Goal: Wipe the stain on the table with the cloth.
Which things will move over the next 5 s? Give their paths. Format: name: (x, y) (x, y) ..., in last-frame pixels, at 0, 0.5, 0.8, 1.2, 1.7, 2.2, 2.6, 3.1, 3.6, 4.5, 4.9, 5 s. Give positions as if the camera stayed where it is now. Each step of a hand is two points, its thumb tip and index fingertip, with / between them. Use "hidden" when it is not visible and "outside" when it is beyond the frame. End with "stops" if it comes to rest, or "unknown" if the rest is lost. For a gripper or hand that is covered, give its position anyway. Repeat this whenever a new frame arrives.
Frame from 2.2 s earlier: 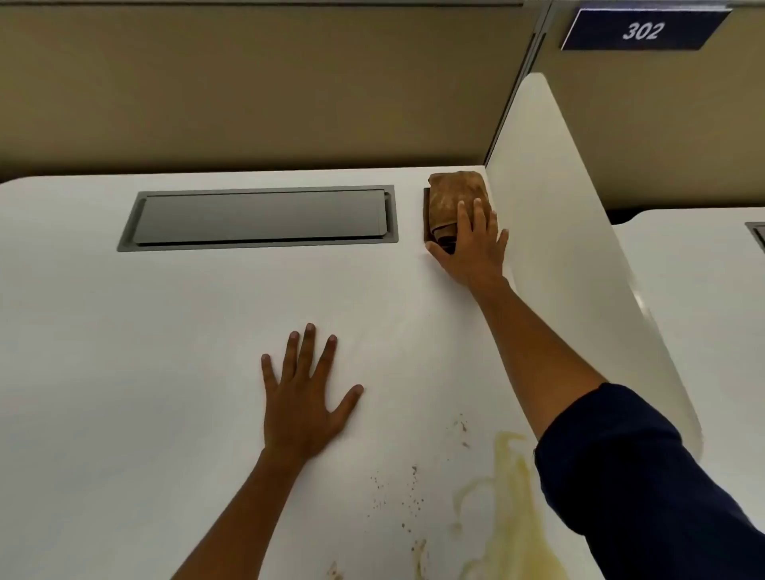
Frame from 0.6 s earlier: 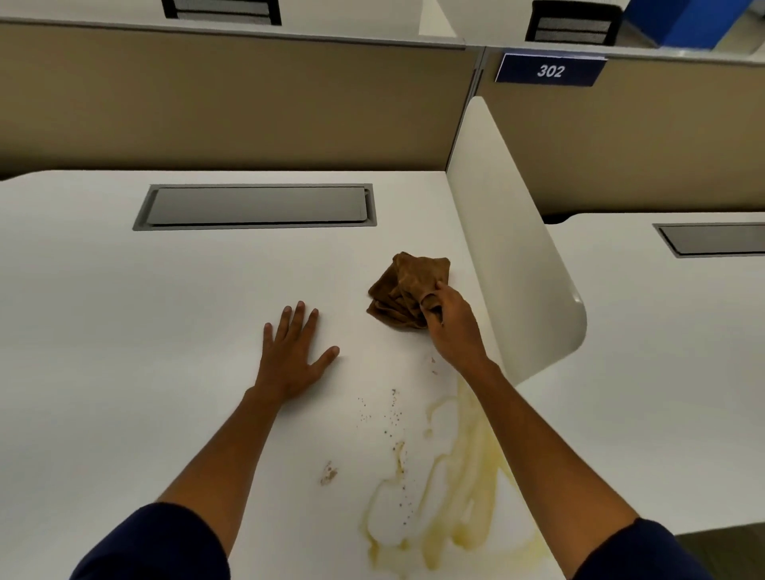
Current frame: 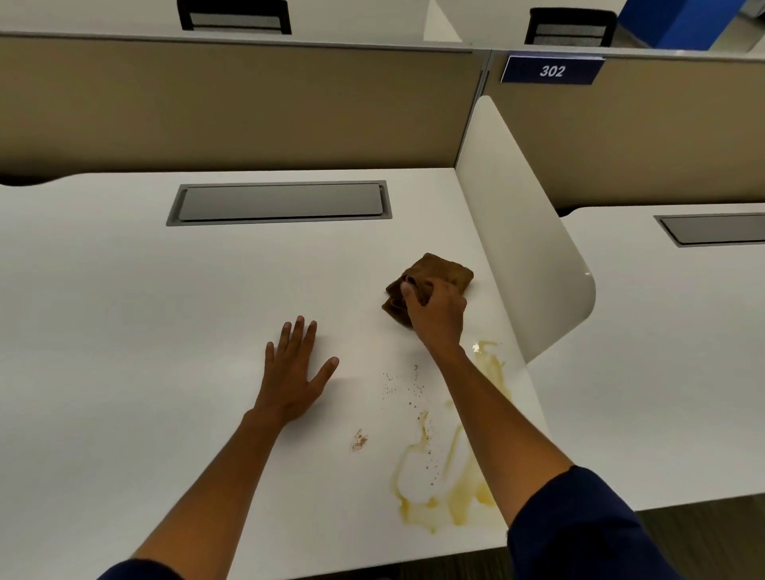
brown cloth: (428, 287) (428, 285) (430, 287) (434, 288) (414, 327) (415, 334) (419, 332) (462, 262) (458, 295) (425, 363) stops
left hand: (333, 357)/(309, 321) (332, 350)/(309, 316) (338, 350)/(311, 316) (341, 352)/(312, 318) (343, 349)/(319, 316) (410, 305)/(398, 291) (436, 276)/(411, 265) (472, 202)/(449, 202) (425, 295)/(406, 286) (308, 368)/(291, 343) (298, 380)/(277, 346) (298, 381)/(277, 346)
right hand: (407, 284)/(425, 285) (393, 283)/(447, 267) (390, 286)/(441, 267) (405, 299)/(432, 269) (406, 347)/(417, 300) (424, 346)/(425, 318) (430, 324)/(440, 304) (485, 273)/(492, 252) (480, 329)/(458, 308) (389, 357)/(422, 312) (384, 342)/(422, 311) (385, 343)/(421, 313)

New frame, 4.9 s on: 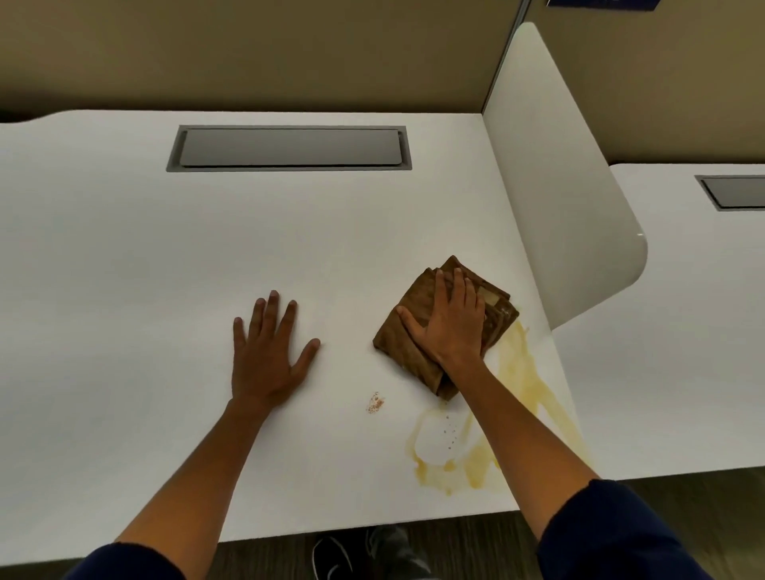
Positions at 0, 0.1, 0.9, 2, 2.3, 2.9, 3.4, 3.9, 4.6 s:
brown cloth: (445, 325) (444, 327) (409, 372) (412, 392) (440, 341) (446, 322) (400, 401) (393, 475) (470, 405)
left hand: (311, 341)/(289, 305) (311, 341)/(289, 305) (308, 377)/(294, 336) (330, 335)/(317, 301) (328, 330)/(316, 294) (329, 330)/(317, 294) (313, 364)/(306, 327) (308, 392)/(297, 354) (347, 358)/(333, 317)
right hand: (402, 304)/(443, 272) (403, 305)/(441, 274) (358, 373)/(388, 335) (373, 375)/(403, 350) (407, 318)/(431, 305) (416, 292)/(438, 293) (362, 378)/(386, 372) (336, 472)/(375, 441) (441, 370)/(466, 364)

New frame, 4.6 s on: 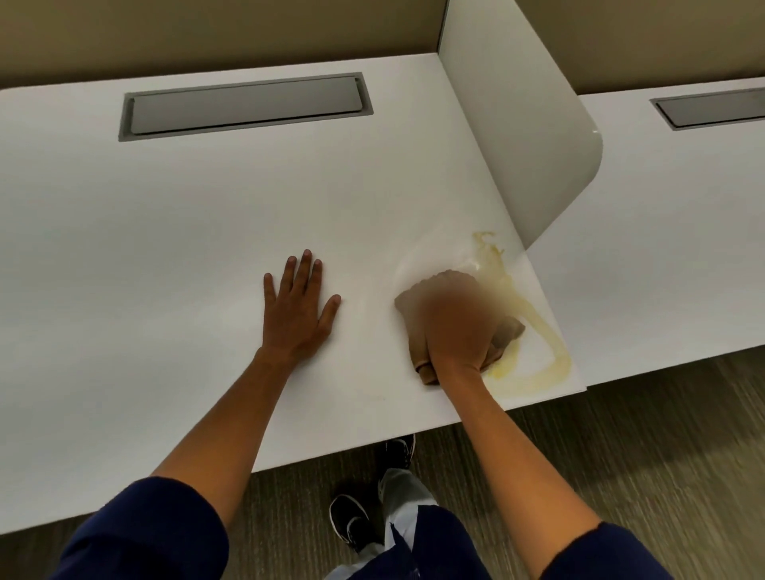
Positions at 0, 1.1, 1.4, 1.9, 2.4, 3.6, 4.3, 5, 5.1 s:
brown cloth: (455, 324) (440, 244) (428, 289) (407, 373) (398, 399) (433, 308) (383, 404) (394, 283) (398, 271)
left hand: (332, 297)/(314, 262) (328, 271)/(314, 240) (321, 287)/(304, 254) (318, 343)/(302, 302) (307, 361)/(295, 319) (306, 354)/(294, 318) (293, 351)/(290, 312) (322, 274)/(311, 246) (331, 263)/(320, 235)
right hand: (424, 295)/(447, 288) (415, 214)/(437, 215) (400, 260)/(422, 257) (368, 352)/(391, 336) (342, 404)/(370, 378) (395, 282)/(423, 280) (329, 396)/(355, 377) (352, 270)/(376, 257) (356, 256)/(381, 245)

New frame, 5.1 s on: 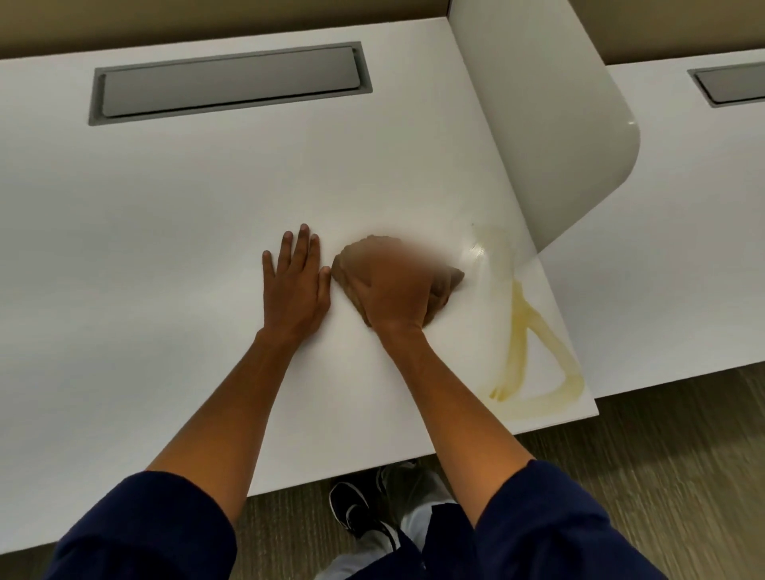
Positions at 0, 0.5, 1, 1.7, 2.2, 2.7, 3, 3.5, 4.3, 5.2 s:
brown cloth: (396, 279) (455, 210) (493, 220) (503, 250) (490, 187) (487, 201) (470, 260) (415, 349) (453, 228) (389, 364)
left hand: (321, 268)/(310, 236) (341, 245)/(328, 213) (340, 243)/(327, 211) (341, 244)/(327, 213) (343, 243)/(327, 212) (343, 244)/(328, 212) (341, 245)/(328, 211) (341, 246)/(328, 215) (332, 259)/(325, 226) (325, 269)/(316, 236)
right hand: (348, 262)/(376, 248) (420, 187)/(440, 178) (463, 193)/(487, 189) (477, 218)/(499, 221) (466, 157)/(487, 158) (459, 172)/(485, 174) (435, 229)/(462, 232) (369, 330)/(401, 323) (419, 195)/(443, 189) (341, 343)/(372, 334)

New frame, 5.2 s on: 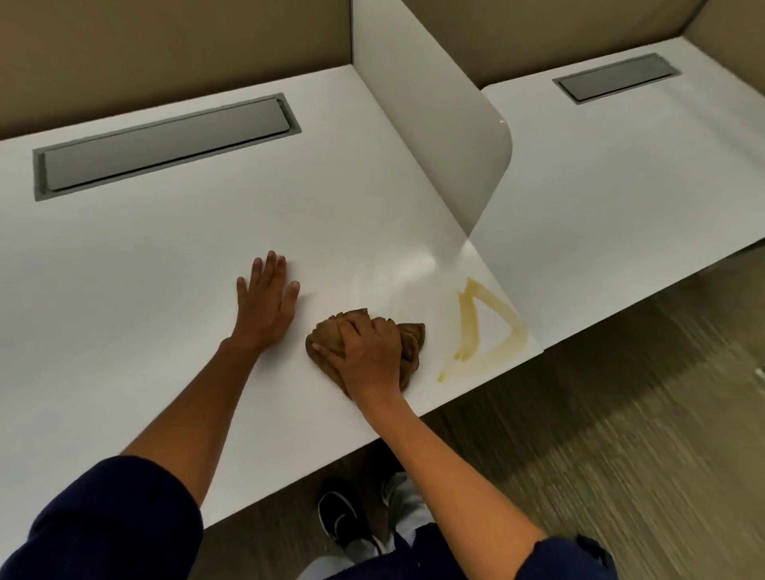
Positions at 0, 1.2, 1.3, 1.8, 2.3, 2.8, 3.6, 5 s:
brown cloth: (365, 350) (474, 348) (486, 341) (468, 277) (439, 228) (434, 224) (516, 329) (436, 219)
left hand: (291, 284)/(277, 258) (312, 321)/(285, 293) stops
right hand: (318, 340)/(344, 329) (446, 335)/(463, 320) (455, 327)/(473, 312) (434, 269)/(449, 255) (407, 214)/(425, 208) (405, 211)/(425, 202) (485, 310)/(504, 300) (414, 196)/(432, 197)

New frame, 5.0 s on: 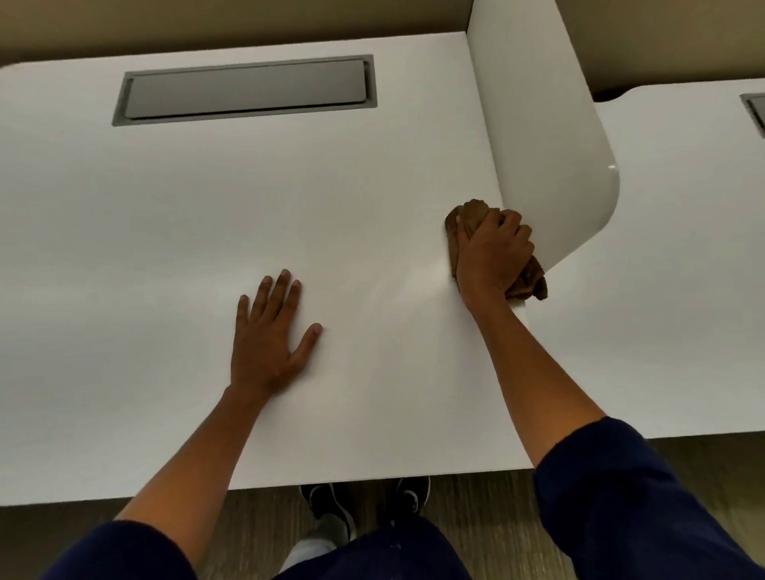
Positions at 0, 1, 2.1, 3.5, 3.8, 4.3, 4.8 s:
brown cloth: (491, 252) (373, 283) (307, 466) (297, 421) (282, 449) (278, 409) (285, 323)
left hand: (312, 325)/(294, 284) (299, 319)/(274, 273) (252, 384)/(251, 340) (236, 357)/(239, 314) (219, 351)/(214, 312) (204, 320)/(203, 287) (219, 312)/(214, 280)
right hand: (473, 218)/(497, 225) (327, 269)/(358, 258) (249, 462)/(285, 437) (245, 399)/(283, 381) (230, 440)/(264, 413) (226, 391)/(257, 369) (233, 303)/(268, 291)

